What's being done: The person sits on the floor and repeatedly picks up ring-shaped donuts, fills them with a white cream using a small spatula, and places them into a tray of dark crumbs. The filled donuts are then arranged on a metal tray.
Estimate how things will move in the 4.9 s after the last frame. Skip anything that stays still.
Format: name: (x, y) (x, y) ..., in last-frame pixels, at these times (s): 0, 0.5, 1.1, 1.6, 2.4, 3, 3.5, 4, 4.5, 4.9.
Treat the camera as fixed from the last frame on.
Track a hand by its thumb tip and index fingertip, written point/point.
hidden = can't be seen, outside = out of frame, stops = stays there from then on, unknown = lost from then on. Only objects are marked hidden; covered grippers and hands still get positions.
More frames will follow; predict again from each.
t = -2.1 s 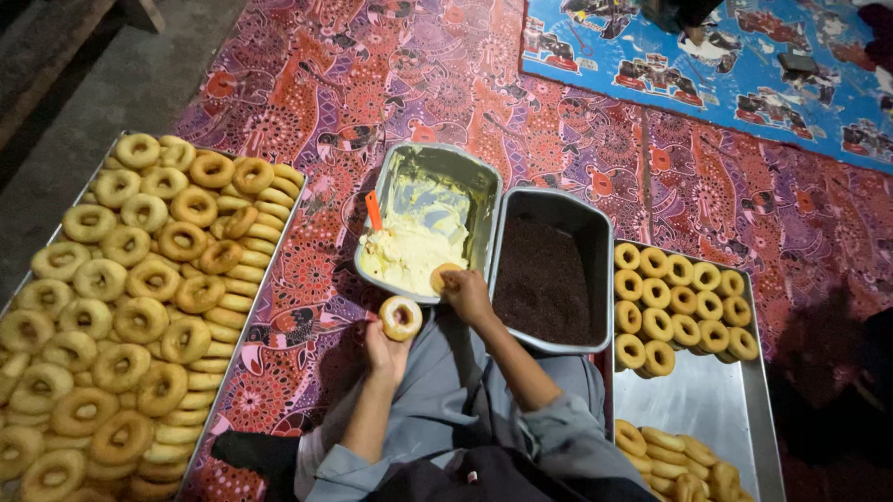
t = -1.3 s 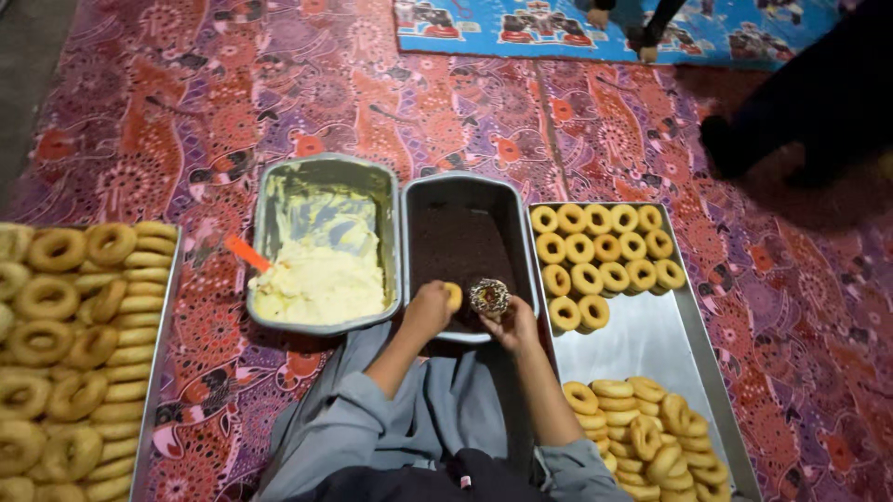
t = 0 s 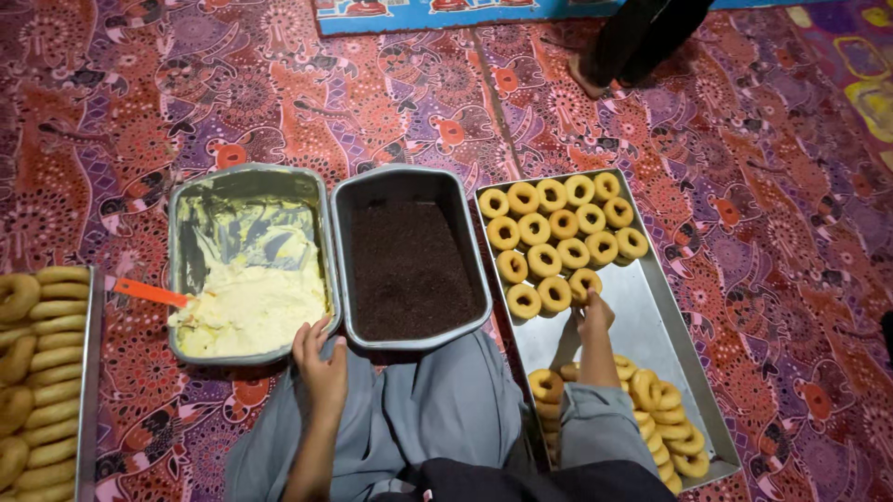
golden ring donut: hidden hidden (360, 361) (271, 328) (252, 358) (283, 314) (374, 295) (445, 290) (407, 274) (571, 293)
golden ring donut: hidden hidden (353, 373) (269, 374) (266, 377) (276, 364) (311, 339) (401, 286) (397, 292) (562, 306)
left hand: (341, 339)/(325, 318) (343, 350)/(322, 326) (331, 355)/(342, 342) (232, 377)/(258, 358) (238, 372)/(260, 347) (243, 371)/(266, 347) (286, 343)/(306, 325) (398, 292)/(396, 292) (384, 290)/(394, 279) (390, 308)/(381, 292)
right hand: (593, 279)/(589, 287) (549, 379)/(562, 364) (356, 364)/(358, 352) (275, 340)/(270, 325) (276, 379)/(259, 366) (297, 333)/(283, 319) (377, 313)/(374, 302) (463, 285)/(457, 273) (422, 283)/(428, 270) (579, 297)/(572, 290)

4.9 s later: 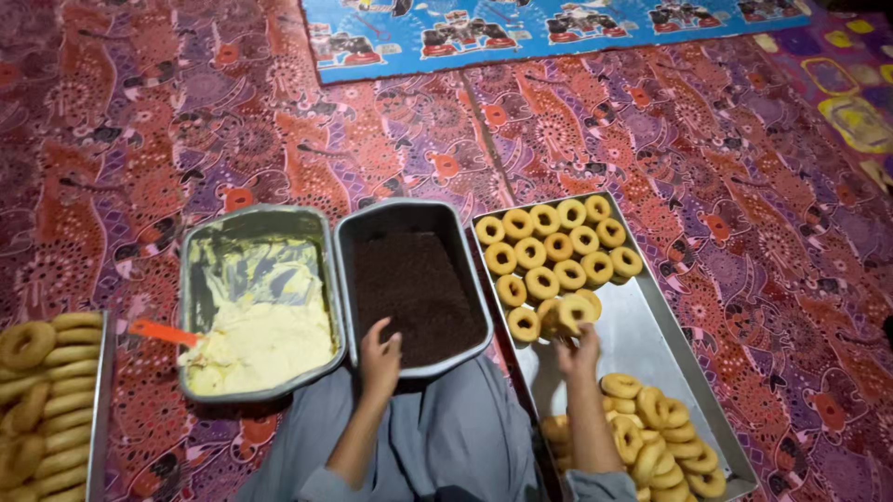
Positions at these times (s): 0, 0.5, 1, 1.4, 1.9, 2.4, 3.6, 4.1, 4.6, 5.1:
golden ring donut: (575, 312) (611, 287) stops
golden ring donut: hidden hidden hidden hidden (424, 403) (384, 434) (235, 412) (246, 394) (290, 381) (421, 308)
golden ring donut: hidden hidden hidden (534, 383) (355, 393) (309, 412) (272, 419) (277, 410) (289, 391) (397, 325)
left hand: (398, 335)/(388, 320) (359, 350)/(352, 338) (356, 359)/(351, 347) (392, 393)/(407, 379) (344, 395)/(349, 381) (271, 422)/(308, 393) (245, 416)/(262, 392) (249, 413)/(273, 390) (260, 403)/(286, 376) (399, 336)/(393, 331)
right hand: (583, 316)/(576, 309) (613, 285)/(614, 290) (558, 398)/(568, 381) (536, 379)/(545, 356) (442, 406)/(427, 367) (408, 425)/(382, 403) (264, 425)/(246, 411) (275, 413)/(262, 397) (312, 399)/(294, 381) (422, 322)/(416, 306)

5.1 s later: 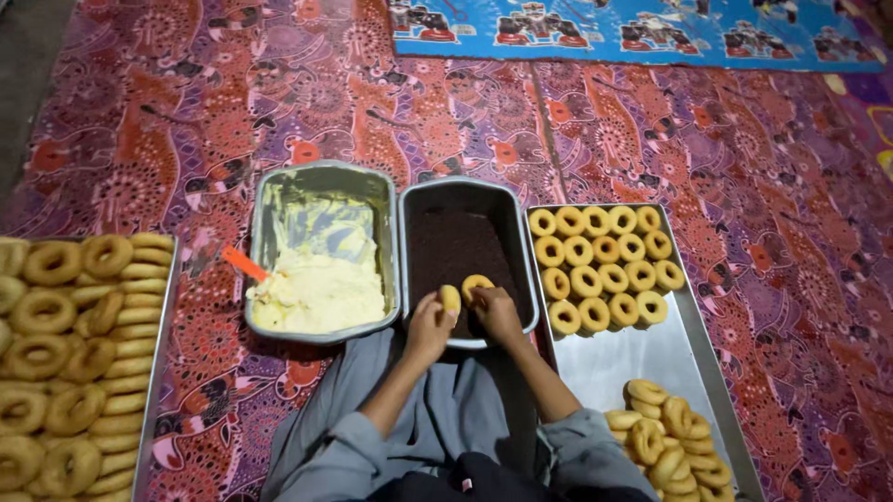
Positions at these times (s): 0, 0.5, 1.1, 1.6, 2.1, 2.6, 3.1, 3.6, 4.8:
golden ring donut: (477, 289) (476, 285) (564, 313) (681, 328) (669, 303) (676, 308) stops
golden ring donut: (449, 301) (450, 296) (553, 323) hidden hidden hidden hidden hidden hidden
golden ring donut: hidden hidden hidden hidden hidden (624, 393) (587, 368) (405, 369) (303, 344)
golden ring donut: hidden hidden hidden hidden hidden hidden hidden (389, 366) (311, 360)
left hand: (451, 312)/(444, 306) (434, 293)/(451, 289) (469, 301)/(454, 280) (426, 318)/(423, 303) (456, 311)/(452, 294) (444, 334)/(439, 316) (448, 367)/(453, 350) (375, 356)/(394, 336) (285, 364)/(308, 344)
right hand: (473, 303)/(471, 287) (487, 297)/(490, 283) (570, 324)/(573, 308) (696, 321)/(694, 320) (694, 297)/(686, 309) (623, 396)/(640, 369) (579, 369)/(594, 348) (413, 361)/(417, 346) (322, 356)/(312, 343)

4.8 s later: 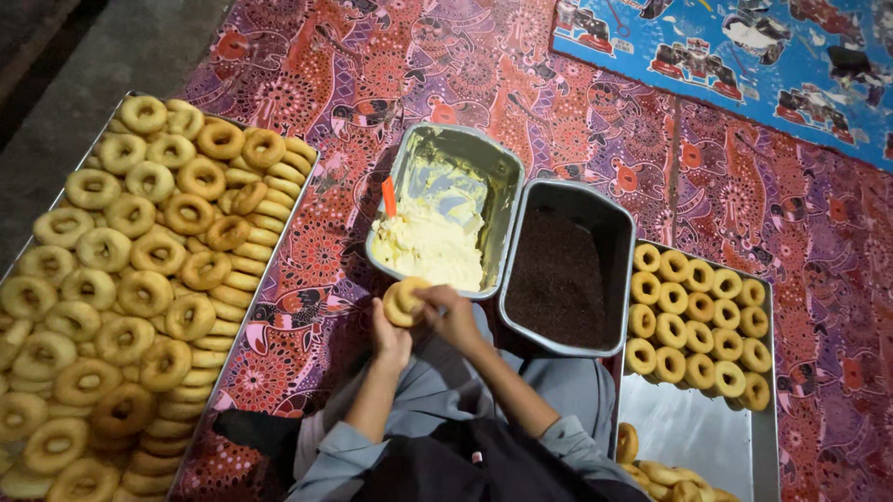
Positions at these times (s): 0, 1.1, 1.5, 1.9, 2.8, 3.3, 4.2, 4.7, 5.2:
golden ring donut: (410, 294) (443, 270) (435, 273) (426, 297) (582, 315) (559, 290) (634, 384) stops
golden ring donut: (396, 310) (411, 312) (412, 310) (410, 309) (543, 311) (547, 303) hidden hidden hidden
golden ring donut: hidden hidden hidden hidden hidden hidden hidden (623, 481) (624, 407)
left hand: (374, 305)/(398, 295) (390, 308)/(402, 294) (388, 306)/(403, 293) (396, 301)/(417, 285) (545, 319)/(542, 309) (534, 294)/(549, 291) (534, 313)/(524, 284) (541, 325)/(534, 297) (562, 375)/(564, 365)
right hand: (423, 311)/(418, 296) (442, 284)/(444, 272) (440, 296)/(441, 280) (442, 317)/(439, 300) (598, 319)/(589, 311) (578, 304)/(592, 294) (644, 381)/(661, 399) (626, 480)/(631, 470) (610, 415)/(629, 390)

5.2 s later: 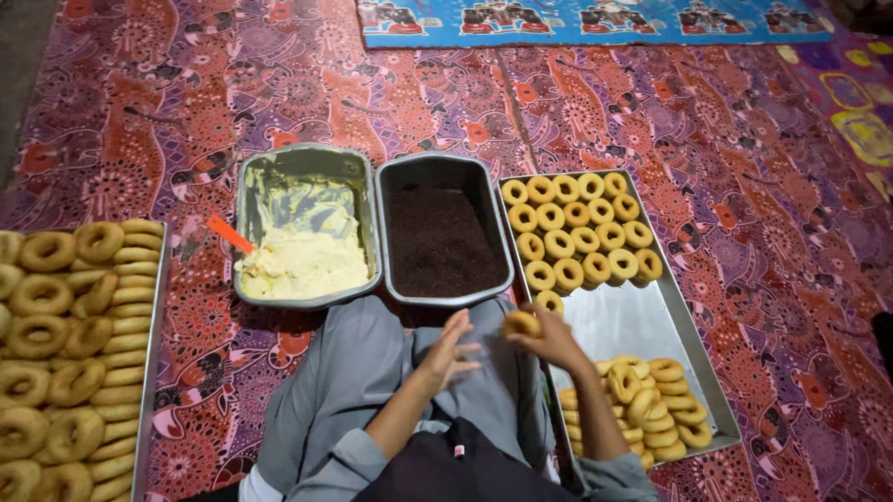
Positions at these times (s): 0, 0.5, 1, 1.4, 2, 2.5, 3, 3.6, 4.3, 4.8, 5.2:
golden ring donut: hidden (391, 294) (307, 271) (274, 318) (314, 275) (447, 253) (461, 264) (496, 260) (570, 304) stops
golden ring donut: (522, 326) (367, 334) (305, 348) (286, 343) (287, 322) (368, 285) (420, 269) (483, 266) hidden hidden hidden
golden ring donut: hidden hidden hidden hidden hidden hidden hidden hidden hidden (633, 370) (480, 308)
left hand: (460, 323)/(465, 316) (333, 321)/(364, 299) (274, 343)/(294, 332) (260, 336)/(286, 319) (268, 334)/(280, 315) (352, 293)/(361, 283) (409, 271)/(417, 273) (433, 271)/(423, 259) (406, 281)/(396, 264) (424, 301)/(419, 286) (449, 323)/(445, 303)
right hand: (512, 339)/(522, 311) (404, 304)/(390, 278) (307, 286)/(303, 266) (288, 335)/(273, 319) (309, 293)/(302, 275) (439, 261)/(443, 252) (473, 268)/(468, 258) (505, 264)/(501, 263) (592, 317)/(629, 316) (626, 357)/(642, 353) (486, 302)/(491, 282)

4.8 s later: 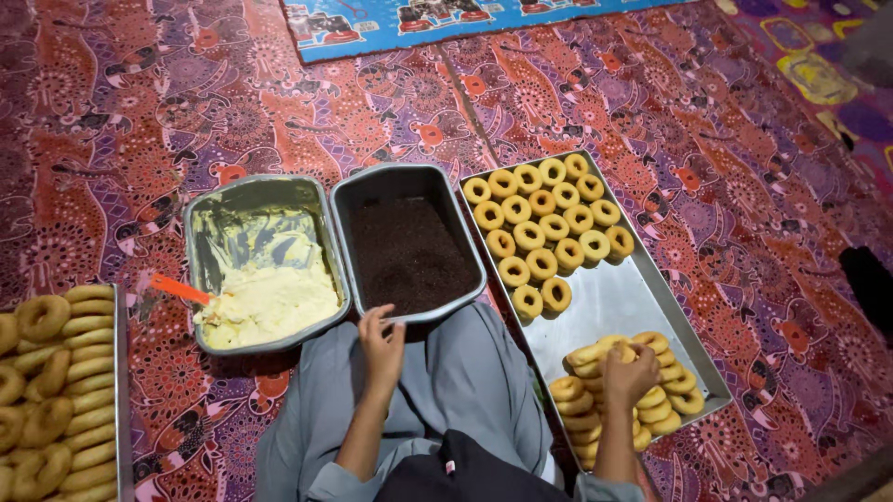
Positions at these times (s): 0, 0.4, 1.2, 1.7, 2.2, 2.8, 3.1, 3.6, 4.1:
golden ring donut: (622, 357) (460, 321) (290, 318) (304, 307) (287, 324) (288, 350) (327, 312) (437, 275) (395, 274)
golden ring donut: hidden (433, 338) (290, 385) (279, 369) (277, 371) (277, 365) (329, 341) (400, 291) (391, 289)
left hand: (402, 323)/(394, 308) (428, 344)/(422, 324) (264, 399)/(276, 379) (259, 380)/(267, 360) (247, 384)/(264, 362) (254, 374)/(272, 349) (307, 337)/(323, 320) (400, 300)/(393, 292) (384, 283)/(394, 274)
right hand: (613, 345)/(629, 339) (462, 317)/(464, 295) (281, 329)/(276, 320) (292, 326)/(279, 320) (285, 339)/(272, 332) (298, 360)/(274, 356) (336, 319)/(321, 309) (446, 270)/(436, 260) (400, 273)/(403, 250)

